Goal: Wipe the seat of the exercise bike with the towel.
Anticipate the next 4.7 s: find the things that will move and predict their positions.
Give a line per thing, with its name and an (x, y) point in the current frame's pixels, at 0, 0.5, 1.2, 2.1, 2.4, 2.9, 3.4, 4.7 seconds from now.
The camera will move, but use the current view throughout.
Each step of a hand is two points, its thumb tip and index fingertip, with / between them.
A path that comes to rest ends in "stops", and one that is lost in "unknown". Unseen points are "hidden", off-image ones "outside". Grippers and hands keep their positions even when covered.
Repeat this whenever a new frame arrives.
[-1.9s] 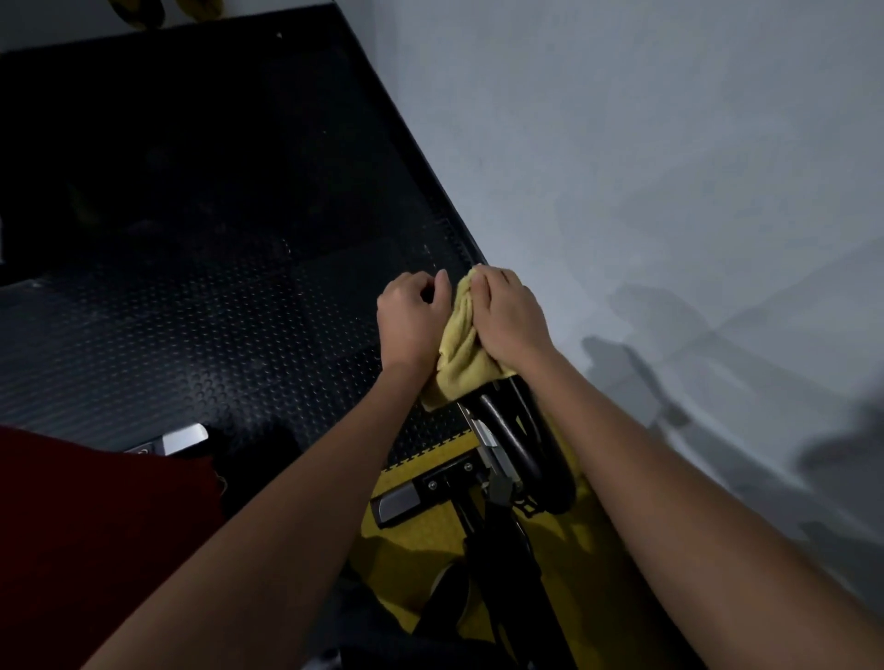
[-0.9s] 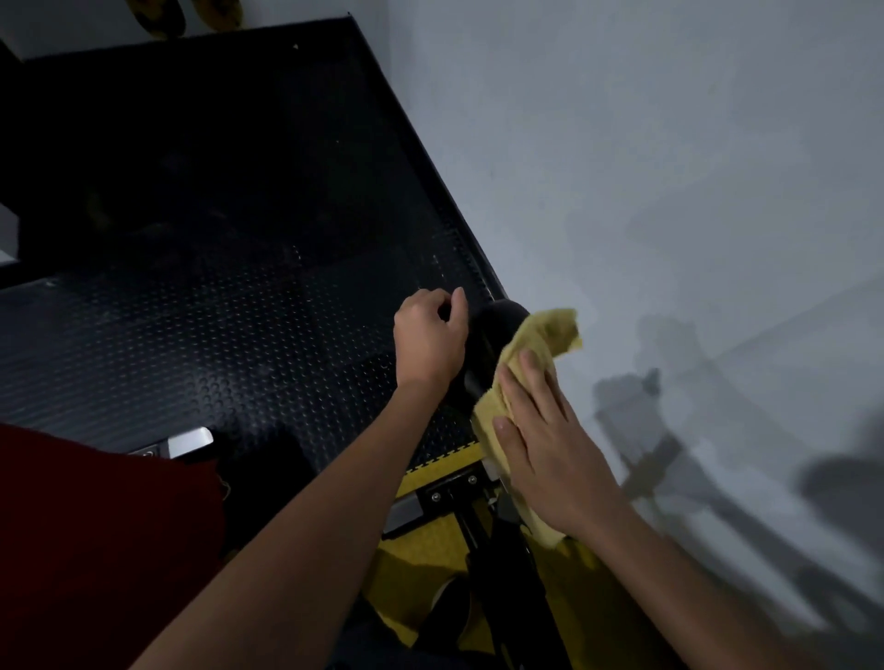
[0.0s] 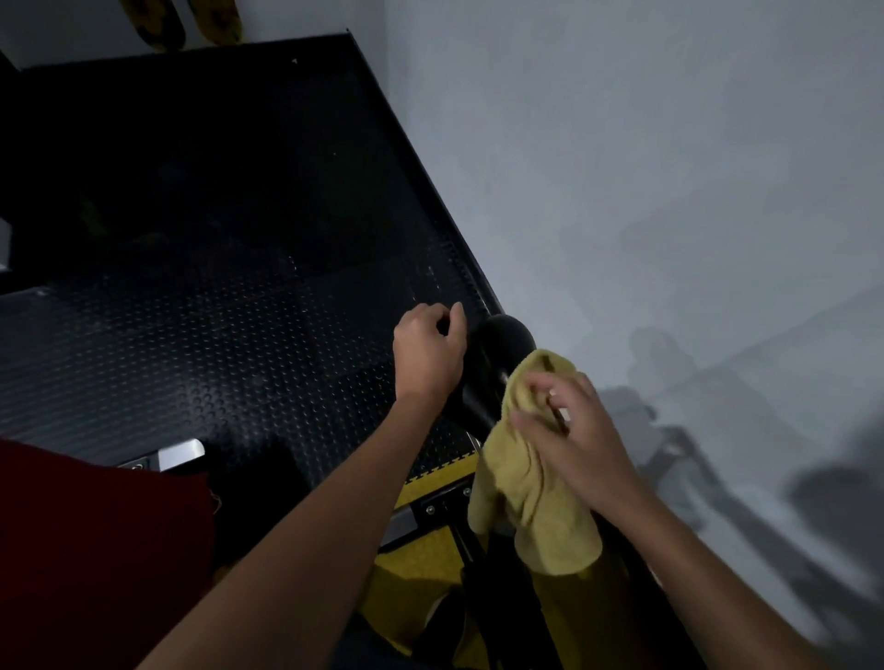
yellow towel: (532, 467) (494, 414) (492, 410) (480, 414) (522, 433) (492, 400) (526, 465) (496, 389)
right hand: (512, 409)/(521, 369) (492, 297)/(488, 295) (483, 312)/(483, 286) (486, 331)/(495, 300) (512, 418)/(520, 368) (497, 311)/(496, 299) (531, 432)/(537, 392) (520, 301)/(515, 314)

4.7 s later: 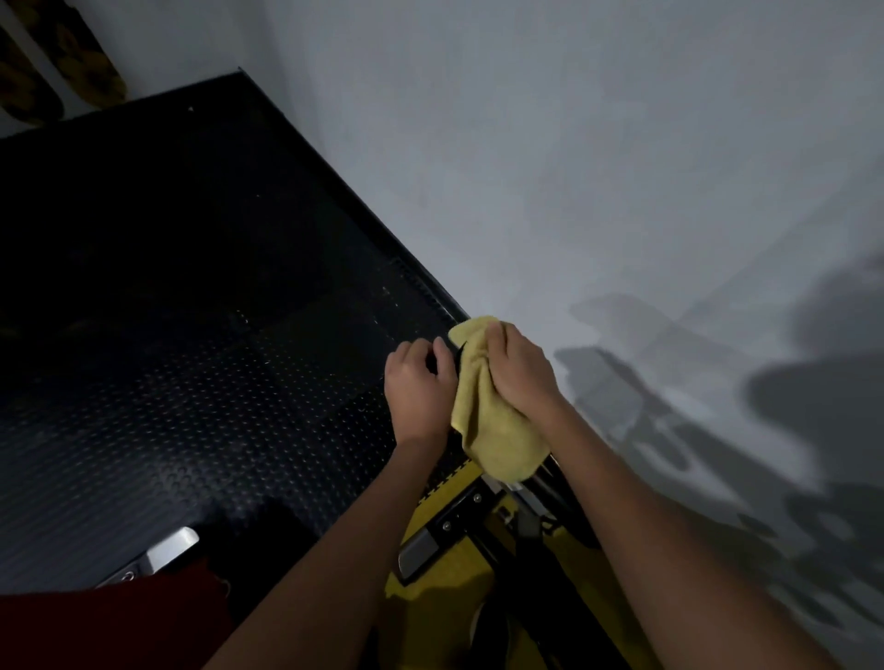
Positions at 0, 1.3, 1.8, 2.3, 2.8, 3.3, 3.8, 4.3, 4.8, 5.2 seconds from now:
yellow towel: (492, 410) (489, 431) (515, 446) (485, 444) (490, 411) (488, 442) (516, 462) (513, 416) (361, 299) (296, 258)
left hand: (435, 345)/(436, 377) (434, 344)/(438, 375) (435, 347)/(441, 378) (434, 348)/(437, 383) (434, 347)/(437, 380) (435, 345)/(440, 376) (433, 348)/(438, 381) (474, 330)/(477, 348) (328, 235)/(339, 263) (268, 196)/(281, 207)
right hand: (494, 322)/(491, 332) (497, 340)/(506, 344) (512, 427)/(535, 407) (493, 387)/(518, 359) (506, 324)/(495, 341) (501, 359)/(515, 358) (513, 419)/(528, 396) (512, 323)/(516, 338) (333, 224)/(367, 229) (292, 236)/(297, 211)

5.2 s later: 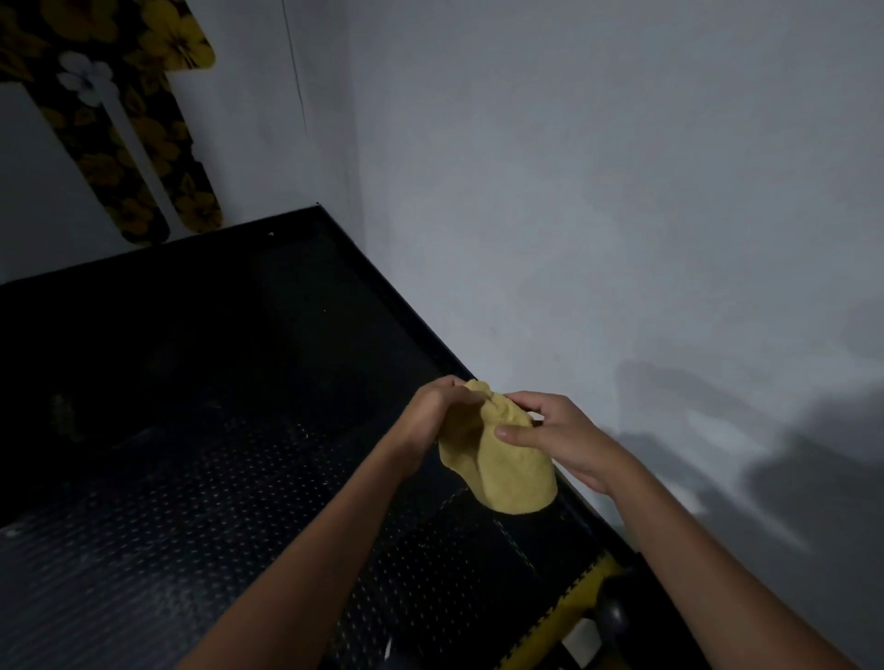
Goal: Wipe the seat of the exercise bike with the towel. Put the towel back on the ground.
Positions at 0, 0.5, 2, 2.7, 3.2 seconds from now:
yellow towel: (497, 453) (484, 362) (473, 416) (444, 499) (460, 504)
left hand: (482, 398)/(480, 401) (478, 327)/(469, 323) (462, 398)/(467, 388) (439, 477)/(439, 477) (457, 482)/(458, 482)
right hand: (494, 432)/(488, 401) (479, 366)/(487, 344) (486, 424)/(501, 423) (462, 506)/(467, 514) (473, 513)/(481, 520)

